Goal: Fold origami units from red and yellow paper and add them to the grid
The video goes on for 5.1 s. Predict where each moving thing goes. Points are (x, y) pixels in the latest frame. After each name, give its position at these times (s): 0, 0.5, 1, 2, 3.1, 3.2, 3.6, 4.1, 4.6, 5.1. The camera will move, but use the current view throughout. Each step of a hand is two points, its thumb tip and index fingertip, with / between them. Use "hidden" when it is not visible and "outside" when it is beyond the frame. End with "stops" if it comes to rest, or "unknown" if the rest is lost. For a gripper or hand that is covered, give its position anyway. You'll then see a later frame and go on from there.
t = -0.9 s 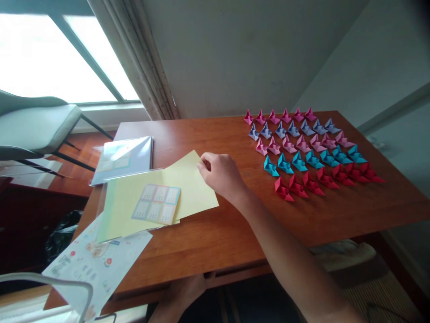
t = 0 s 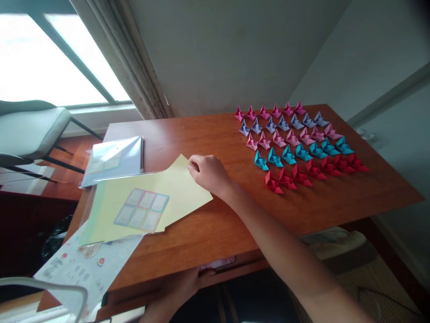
yellow origami sheet: (183, 190) (184, 184) (196, 176) (210, 192) (217, 205) (217, 203) (220, 200) (214, 197) (215, 189) (213, 194)
plastic pack of yellow paper: (128, 209) (128, 209) (128, 209) (123, 210) (118, 210) stops
left hand: (209, 270)/(207, 254) (205, 271)/(207, 257) (210, 271)/(213, 254) (178, 218)/(174, 197) (184, 210)/(176, 187) (188, 206)/(181, 185) (203, 197)/(206, 192) (195, 194)/(196, 187) (178, 193)/(192, 179) (197, 195)/(193, 196)
right hand: (190, 165)/(190, 170) (193, 159)/(193, 165) (202, 153)/(201, 158) (224, 173)/(225, 180) (233, 185)/(232, 190) (236, 183)/(235, 188) (245, 180)/(239, 181) (239, 207)/(237, 194) (238, 183)/(237, 181) (236, 185)/(237, 181)

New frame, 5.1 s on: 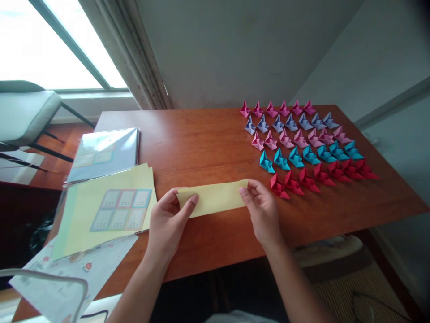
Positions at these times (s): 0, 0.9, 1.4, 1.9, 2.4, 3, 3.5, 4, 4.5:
left hand: (198, 198)/(193, 199) (198, 196)/(193, 196) (196, 197)/(189, 197) (197, 197)/(190, 197) (194, 198)/(188, 200) (196, 197)/(192, 201) (195, 197)/(192, 200) (190, 196)/(184, 196) (191, 196)/(184, 196)
right hand: (241, 189)/(242, 183) (242, 186)/(242, 186) (245, 187)/(242, 187) (245, 187)/(244, 188) (249, 189)/(249, 190) (248, 191)/(250, 189) (248, 191)/(250, 189) (247, 189)/(246, 190) (247, 189)/(246, 190)

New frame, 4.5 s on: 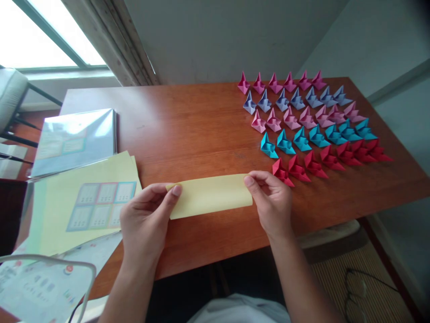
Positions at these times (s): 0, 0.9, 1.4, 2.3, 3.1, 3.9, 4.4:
left hand: (180, 189)/(172, 189) (179, 188)/(174, 189) (179, 190)/(171, 187) (181, 184)/(182, 187) (195, 188)/(199, 187) (226, 235)/(214, 195) (227, 271)/(214, 199)
right hand: (246, 179)/(245, 179) (246, 178)/(245, 180) (240, 184)/(242, 181) (235, 175)/(235, 180) (227, 177)/(224, 186) (225, 212)/(214, 193) (241, 223)/(223, 198)

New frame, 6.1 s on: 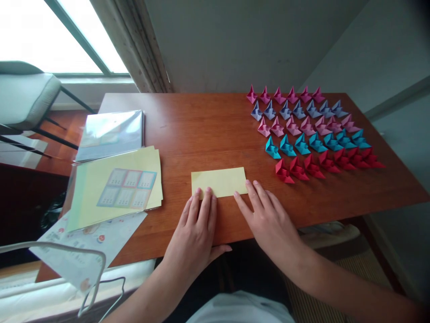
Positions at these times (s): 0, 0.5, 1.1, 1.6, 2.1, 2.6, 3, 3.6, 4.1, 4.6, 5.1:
yellow origami sheet: (218, 182) (218, 182) (218, 181) (218, 180) (218, 180) (218, 182) (218, 188) (225, 180) (228, 198) (229, 203) (228, 205)
left hand: (231, 247)/(215, 197) (243, 244)/(225, 196) (239, 240)/(225, 196) (241, 242)/(225, 196) (240, 244)/(224, 197) (234, 232)/(224, 197) (212, 211)/(217, 197) (217, 194)/(217, 196) (216, 195)/(215, 201) (224, 192)/(221, 192) (223, 193)/(223, 195)
right hand: (248, 212)/(235, 193) (249, 211)/(238, 192) (249, 203)/(236, 191) (235, 201)/(228, 193) (233, 198)/(226, 193) (241, 193)/(233, 190) (238, 203)/(235, 206) (230, 186)/(230, 174) (235, 183)/(231, 171) (229, 189)/(230, 190) (230, 189)/(229, 192)

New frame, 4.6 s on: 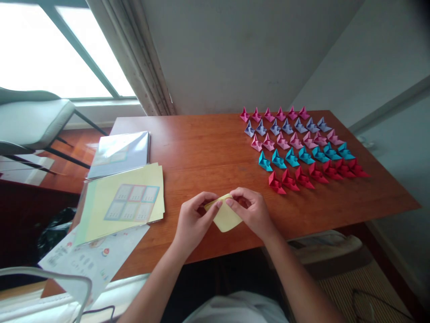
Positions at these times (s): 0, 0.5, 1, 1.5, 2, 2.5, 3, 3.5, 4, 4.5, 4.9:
yellow origami sheet: (226, 214) (225, 216) (226, 216) (222, 196) (229, 186) (231, 200) (231, 202) stops
left hand: (222, 203)/(218, 204) (220, 205)/(220, 207) (220, 205)/(220, 208) (207, 197)/(207, 195) (221, 192)/(218, 192) (227, 199)/(223, 197) (228, 197)/(223, 198) (225, 195)/(223, 199) stops
right hand: (226, 201)/(227, 201) (226, 200)/(226, 204) (226, 201)/(227, 204) (234, 195)/(231, 195) (222, 207)/(221, 204) (228, 194)/(230, 193) stops

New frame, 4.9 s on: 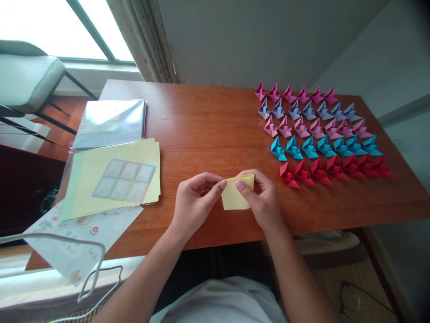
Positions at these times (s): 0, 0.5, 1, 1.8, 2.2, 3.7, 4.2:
left hand: (229, 184)/(227, 188) (228, 183)/(225, 189) (219, 190)/(221, 193) (228, 199)/(231, 206) (223, 177)/(221, 184) (227, 181)/(223, 186) (220, 179)/(218, 184)
right hand: (236, 183)/(237, 182) (243, 176)/(243, 180) (260, 183)/(258, 161) (256, 186)/(240, 157) (257, 168)/(244, 168) (249, 172)/(246, 180) (246, 173)/(243, 180)

